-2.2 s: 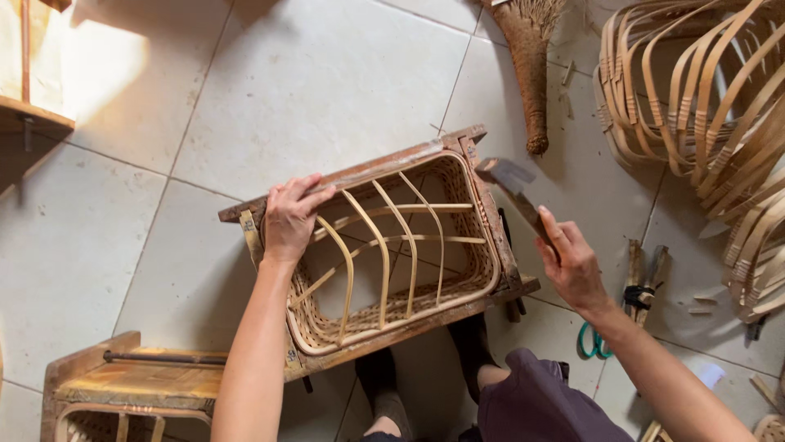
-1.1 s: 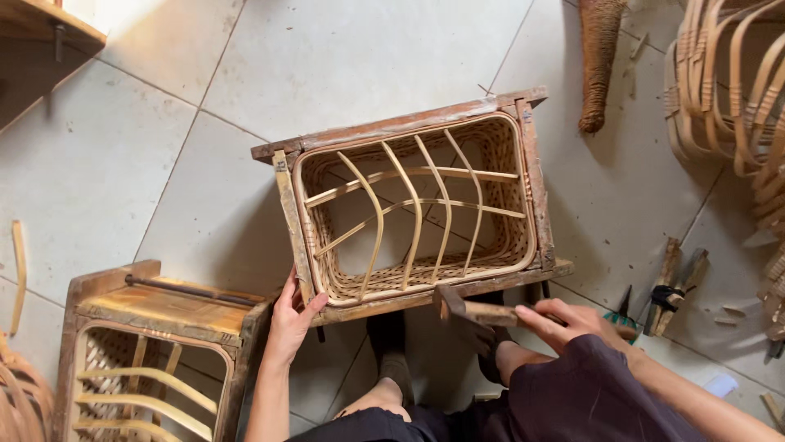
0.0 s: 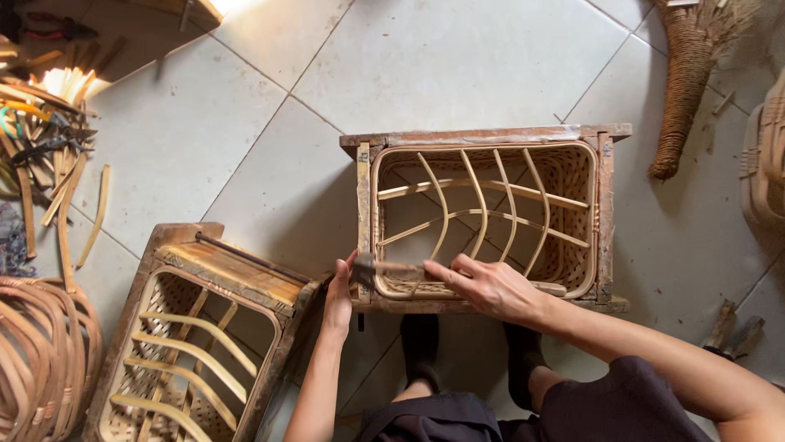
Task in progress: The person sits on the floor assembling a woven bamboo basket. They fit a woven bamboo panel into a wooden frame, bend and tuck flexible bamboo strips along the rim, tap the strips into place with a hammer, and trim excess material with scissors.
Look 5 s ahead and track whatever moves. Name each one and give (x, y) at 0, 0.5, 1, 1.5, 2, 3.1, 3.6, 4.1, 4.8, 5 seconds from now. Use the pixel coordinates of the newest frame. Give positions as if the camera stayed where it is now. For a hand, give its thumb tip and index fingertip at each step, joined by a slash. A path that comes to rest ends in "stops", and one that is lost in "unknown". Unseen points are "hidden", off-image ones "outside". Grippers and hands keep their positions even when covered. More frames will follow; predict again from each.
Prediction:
wooden frame with woven basket: (485, 221) (485, 229) (491, 254) (509, 261) (483, 252) (485, 244) (483, 251) stops
wooden-handled hammer: (411, 271) (663, 134) (666, 258) (662, 266) (676, 257) (675, 283) stops
bunch of short bamboo strips: (494, 214) (494, 214) (494, 214) (494, 214) (494, 214) (490, 248) (456, 258) (633, 288) (642, 324) (647, 323)
thin bamboo rim strip: (478, 147) (478, 147) (478, 147) (478, 147) (478, 147) (478, 147) (478, 147) (478, 147) (479, 190) (484, 196)
left hand: (341, 263)/(357, 251) (425, 187)/(424, 142) (452, 199)/(472, 172) (452, 228)/(476, 198) (435, 187)/(446, 158) (397, 180)/(405, 171) (395, 182)/(398, 173) (420, 194)/(421, 183) (457, 194)/(462, 192) (455, 203)/(460, 194)
right hand: (454, 287)/(427, 259) (637, 193)/(657, 184) (649, 278)/(671, 277) (643, 281)/(669, 277) (645, 244)/(660, 235) (452, 199)/(467, 210) (415, 218)/(423, 207) (630, 203)/(604, 210) (605, 298)/(622, 273) (608, 314)/(611, 304)

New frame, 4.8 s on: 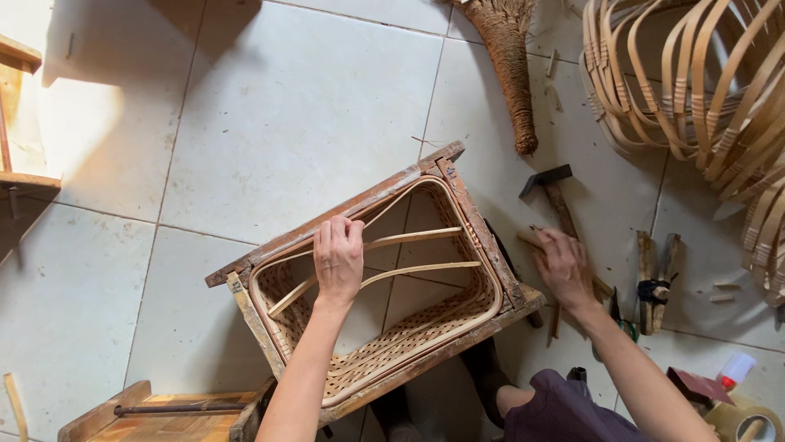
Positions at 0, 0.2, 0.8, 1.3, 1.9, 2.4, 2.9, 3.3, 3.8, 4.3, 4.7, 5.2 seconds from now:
green-handled scissors: (616, 319) (616, 319) (610, 338) (638, 291) (436, 191) (424, 187) (428, 186) (420, 186) (409, 194) (411, 195) (400, 203) (399, 205)
thin bamboo rim strip: (343, 236) (348, 238) (336, 254) (343, 239) (348, 244) stops
left hand: (351, 232)/(354, 228) (353, 241)/(353, 231) (336, 266)/(331, 241) (351, 260)/(351, 228) (360, 261)/(358, 230) stops
right hand: (537, 255)/(539, 229) (542, 271)/(541, 262) (594, 345)/(617, 328) (609, 290)/(621, 280) (440, 202)/(432, 161) (428, 203)/(426, 164) (429, 188)/(429, 164) (435, 199)/(419, 164) (420, 208)/(405, 175) (414, 184)/(415, 172) (406, 216)/(394, 186) (397, 191)/(402, 185)

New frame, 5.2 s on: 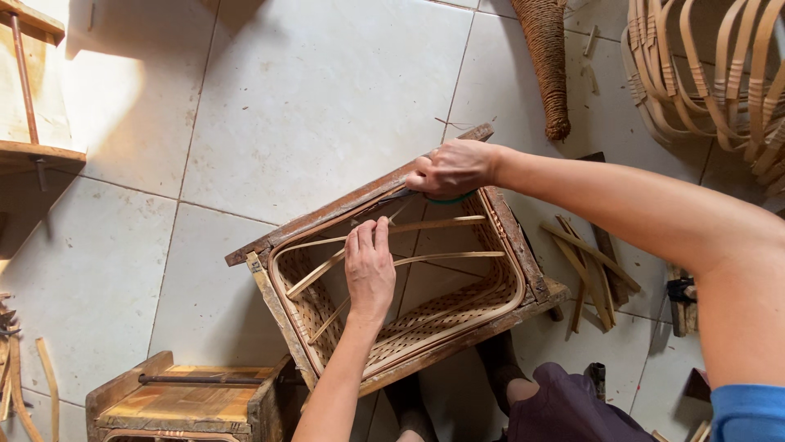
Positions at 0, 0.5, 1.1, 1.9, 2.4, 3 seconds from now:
green-handled scissors: (423, 190) (426, 189) (410, 198) (405, 195) (393, 192) (397, 197)
left hand: (383, 246)/(381, 217) (385, 245)/(384, 217) (388, 241)/(385, 217) (398, 251)/(391, 230) (400, 252)/(393, 237) (403, 250)/(395, 238)
right hand: (419, 176)/(424, 170) (435, 204)/(423, 165) (414, 200)/(408, 172) (407, 206)/(401, 170) (402, 204)/(391, 174) (398, 193)/(396, 179)

